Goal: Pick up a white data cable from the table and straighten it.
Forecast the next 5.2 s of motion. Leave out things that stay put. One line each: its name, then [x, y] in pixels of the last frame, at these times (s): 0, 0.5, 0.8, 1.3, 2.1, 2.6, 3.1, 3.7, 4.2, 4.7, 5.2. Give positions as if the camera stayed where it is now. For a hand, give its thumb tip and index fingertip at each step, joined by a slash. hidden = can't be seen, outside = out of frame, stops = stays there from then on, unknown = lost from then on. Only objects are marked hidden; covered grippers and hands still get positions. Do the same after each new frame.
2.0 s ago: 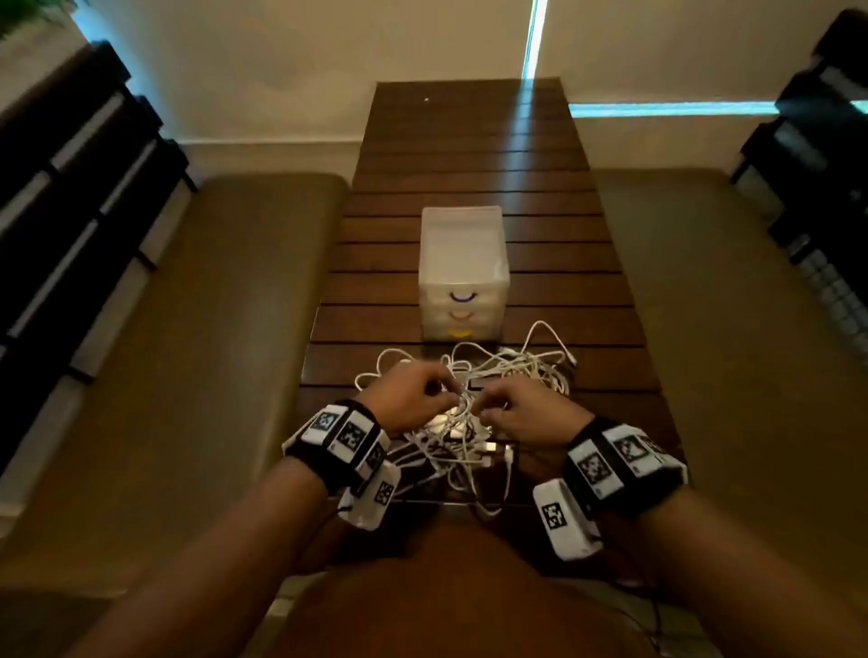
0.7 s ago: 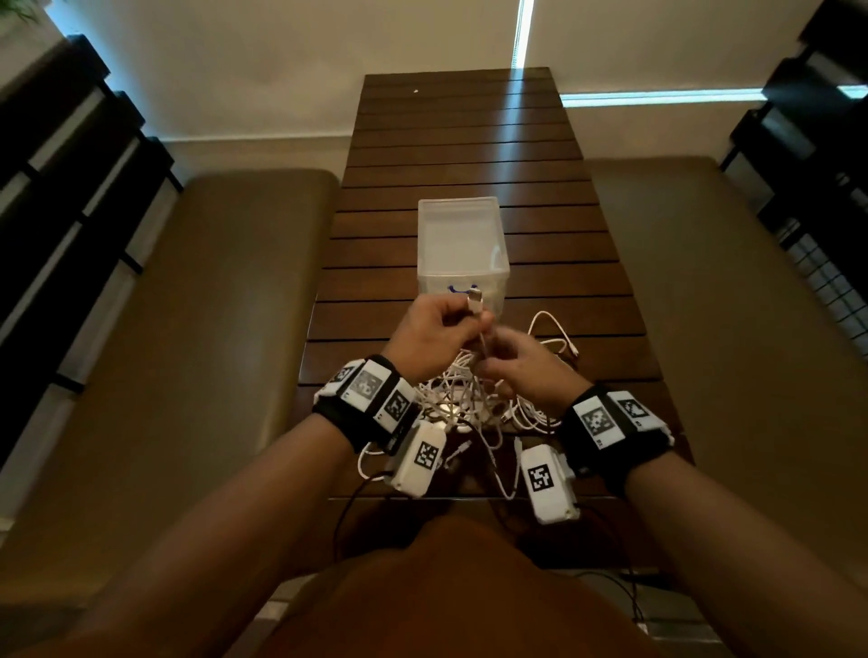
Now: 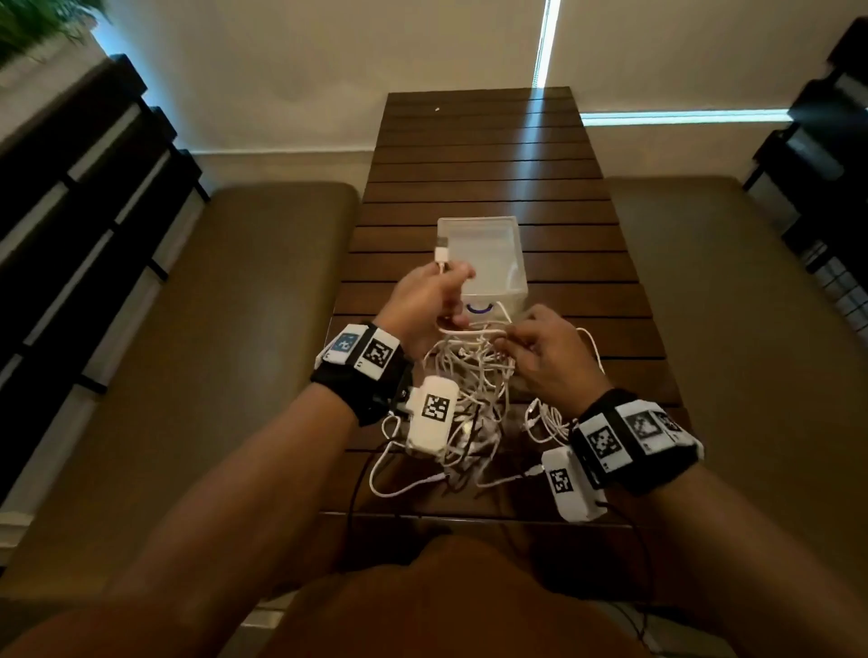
white data cable: [475, 326] [490, 309] [488, 298] [439, 207] [522, 244] [442, 264] [394, 220] [597, 287] [546, 302] [494, 278] [555, 240]
tangle of white cables: [477, 387] [517, 378] [516, 368] [513, 366] [523, 374] [509, 373] [505, 391] [509, 372] [497, 356] [480, 353] [504, 370]
left hand: [464, 268]/[474, 277] [520, 318]/[523, 320] [510, 317]/[512, 311] [444, 214]/[453, 212] [514, 330]/[518, 340] [510, 295]/[509, 291] [461, 225]/[478, 233] [514, 348]/[516, 346] [474, 275]/[485, 268] [469, 264]/[478, 244] [506, 307]/[515, 293]
right hand: [495, 341]/[492, 340] [513, 283]/[505, 277] [511, 276]/[520, 231] [546, 368]/[536, 358] [528, 190]/[512, 189] [499, 336]/[488, 335] [524, 369]/[518, 322] [539, 214]/[525, 232] [549, 340]/[552, 364] [591, 365]/[605, 363] [512, 297]/[503, 305]

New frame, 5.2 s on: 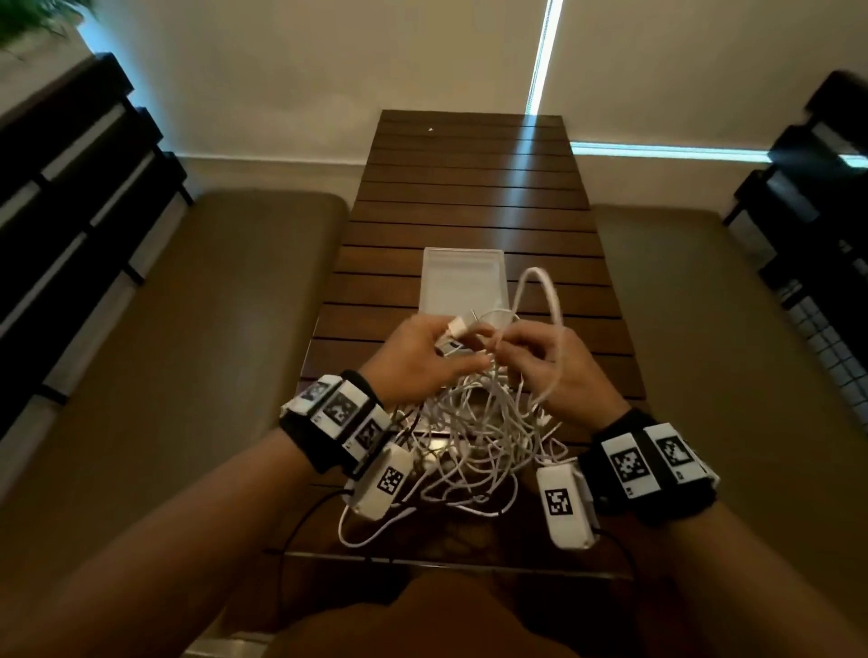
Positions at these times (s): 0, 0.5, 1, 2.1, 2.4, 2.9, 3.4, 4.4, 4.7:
white data cable: [540, 292] [651, 280] [619, 330] [331, 367] [379, 364] [559, 300] [494, 306] [705, 430] [623, 392]
tangle of white cables: [481, 427] [504, 434] [501, 438] [484, 434] [489, 431] [489, 431] [503, 439] [654, 491] [654, 491]
left hand: [487, 357]/[497, 342] [511, 393]/[496, 394] [511, 373]/[503, 366] [462, 316]/[476, 317] [483, 334]/[486, 270] [484, 356]/[494, 366] [415, 275]/[433, 278] [848, 333]/outside [734, 265]/[767, 302]
right hand: [494, 347]/[484, 355] [520, 308]/[509, 308] [515, 334]/[501, 332] [511, 426]/[509, 394] [490, 359]/[484, 390] [550, 309]/[555, 267] [542, 443]/[541, 439] [679, 516]/[688, 482] [531, 504]/[526, 510]

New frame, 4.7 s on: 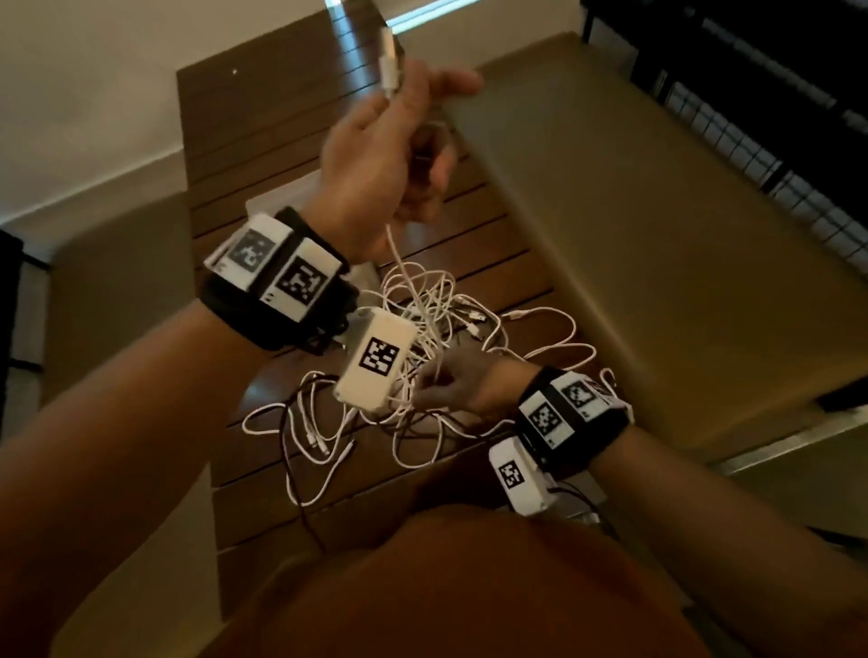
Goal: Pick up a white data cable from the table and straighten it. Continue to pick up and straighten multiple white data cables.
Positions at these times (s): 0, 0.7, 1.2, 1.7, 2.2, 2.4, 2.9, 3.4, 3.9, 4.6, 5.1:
white data cable: [396, 255] [390, 366] [446, 327] [487, 325] [512, 290] [572, 282] [660, 394] [651, 401] [615, 402] [423, 403] [364, 431]
tangle of white cables: [427, 332] [427, 332] [412, 325] [414, 325] [419, 317] [419, 317] [419, 317] [419, 317] [419, 317] [419, 317] [390, 345]
left hand: [412, 68]/[473, 95] [425, 425]/[423, 407] [411, 337]/[405, 364] [452, 357]/[450, 295] [504, 358]/[507, 371] [551, 335]/[559, 348] [646, 363]/[665, 353] [715, 297]/[707, 362] [658, 282]/[664, 323] [349, 279]/[366, 292] [268, 322]/[288, 338]
right hand: [411, 396]/[412, 402] [415, 322]/[397, 335] [474, 334]/[465, 349] [516, 325]/[496, 330] [564, 332]/[537, 338] [562, 410]/[553, 422] [700, 460]/[684, 433] [621, 417]/[619, 414] [654, 488]/[627, 464] [484, 415]/[490, 432] [387, 347]/[381, 353]

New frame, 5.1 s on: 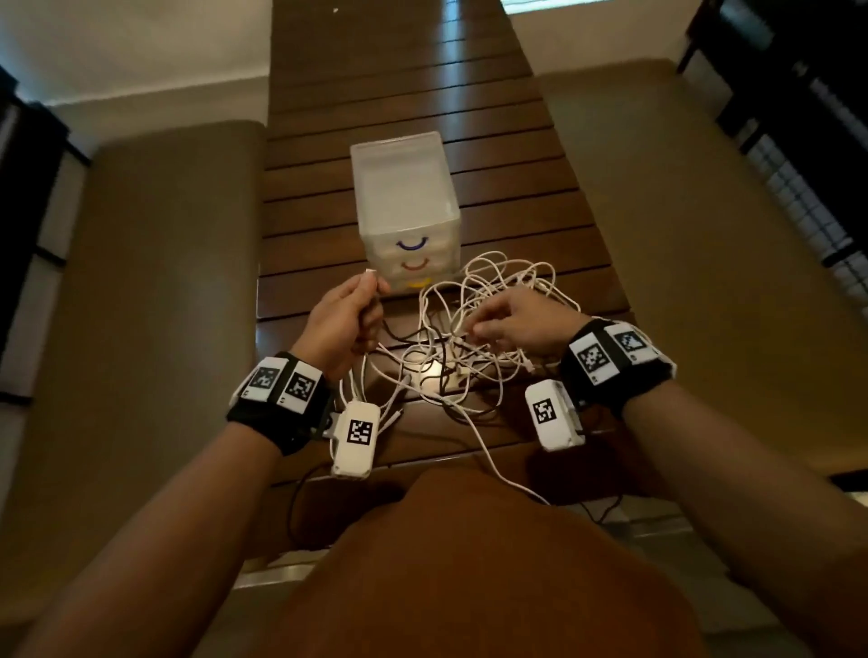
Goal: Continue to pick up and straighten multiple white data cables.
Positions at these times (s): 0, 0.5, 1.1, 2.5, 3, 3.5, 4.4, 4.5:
white data cable: [441, 404] [445, 399] [463, 397] [437, 341] [432, 332] [465, 379] [460, 365] [441, 362]
white data cable: hidden hidden hidden [448, 284] [435, 277] [452, 269] [417, 303] [406, 295]
tangle of white cables: [475, 326] [496, 317] [462, 334] [461, 347] [461, 347] [461, 347] [461, 347] [458, 333]
left hand: [370, 273]/[388, 294] [372, 278]/[392, 299] [406, 280]/[423, 298] [425, 256]/[461, 268] [418, 248]/[443, 265] [445, 257]/[456, 276] [407, 216]/[422, 232] [378, 197]/[393, 212]
right hand: [477, 327]/[466, 331] [527, 331]/[526, 317] [465, 333]/[461, 324] [453, 292]/[446, 295] [441, 287]/[443, 289] [453, 257]/[443, 240] [488, 326]/[450, 289] [506, 325]/[497, 329]

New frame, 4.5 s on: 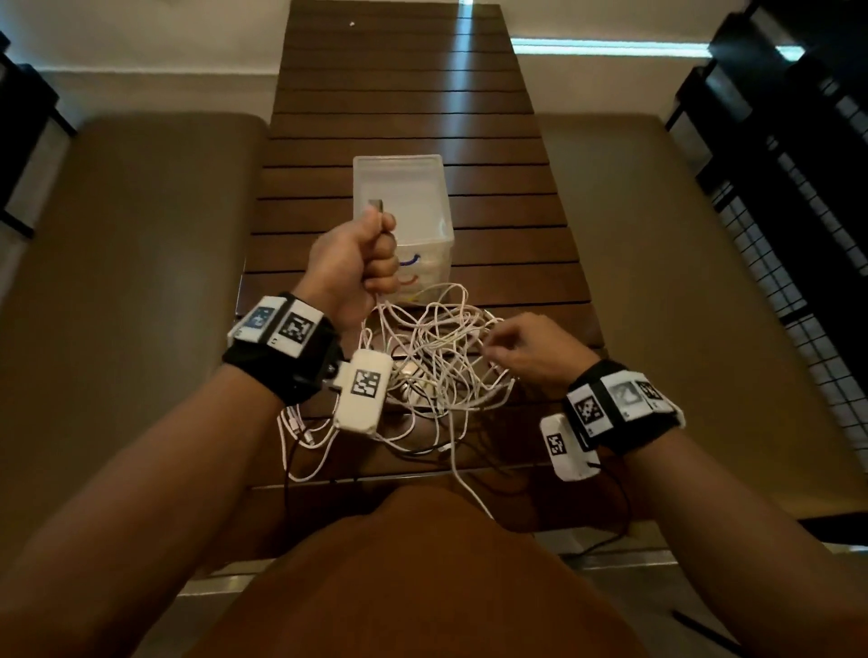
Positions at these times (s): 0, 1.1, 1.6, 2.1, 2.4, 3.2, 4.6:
white data cable: [420, 380] [457, 427] [424, 437] [411, 440] [428, 433] [648, 486] [681, 519]
white data cable: [393, 309] [500, 327] [523, 337] [536, 255] [489, 323] [730, 533] [682, 547]
tangle of white cables: [441, 353] [436, 365] [426, 369] [423, 368] [431, 358] stops
left hand: [376, 211]/[391, 228] [472, 312]/[475, 333] [461, 309]/[460, 332] [441, 330]/[442, 350] [479, 318]/[478, 337] [765, 449]/[778, 478] [788, 469]/[765, 509]
right hand: [487, 349]/[477, 353] [488, 258]/[472, 246] [563, 255]/[540, 223] [571, 230]/[551, 241] [486, 327]/[479, 315] [728, 528]/[759, 489] [754, 502]/[734, 483]

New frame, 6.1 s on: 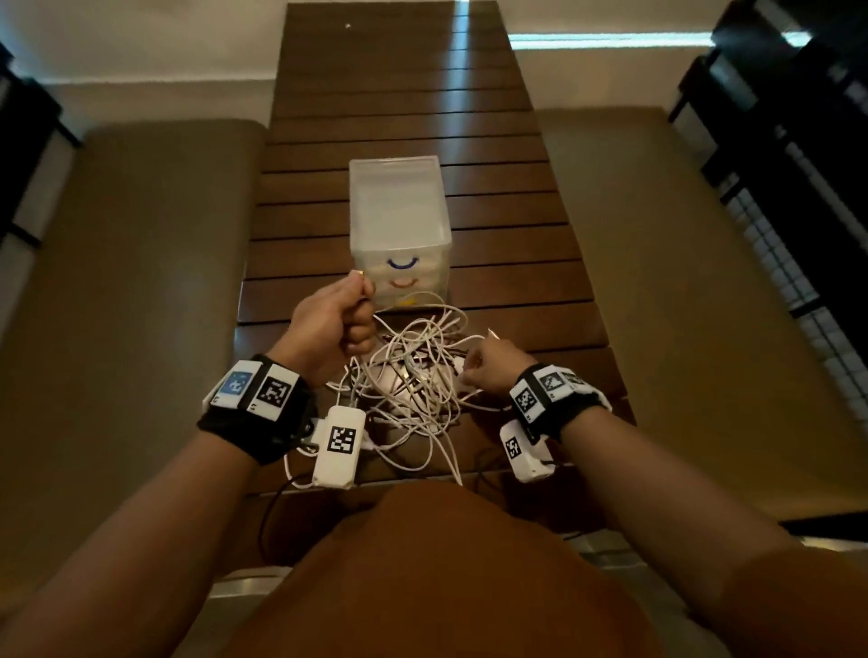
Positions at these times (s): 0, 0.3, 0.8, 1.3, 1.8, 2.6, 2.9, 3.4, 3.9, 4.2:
white data cable: [393, 421] [393, 422] [445, 412] [431, 408] [444, 391] [438, 377] [443, 373] [443, 380] [441, 379] [430, 381]
white data cable: hidden hidden [466, 280] [490, 272] [457, 286] [434, 298] [438, 297] [444, 311] [420, 334] [441, 318]
left hand: [358, 272]/[370, 291] [350, 278]/[366, 294] [471, 336]/[477, 328] [433, 331]/[426, 314] [429, 276]/[437, 287] [429, 283]/[446, 296] [431, 280]/[452, 288] [436, 273]/[451, 286] [415, 242]/[424, 262] [410, 249]/[425, 242]
right hand: [459, 378]/[469, 381] [461, 362]/[468, 366] [469, 246]/[462, 255] [511, 182]/[483, 181] [461, 285]/[451, 299] [433, 295]/[432, 302] [443, 275]/[431, 260] [442, 271]/[425, 253] [434, 309]/[412, 292] [468, 319]/[464, 317]

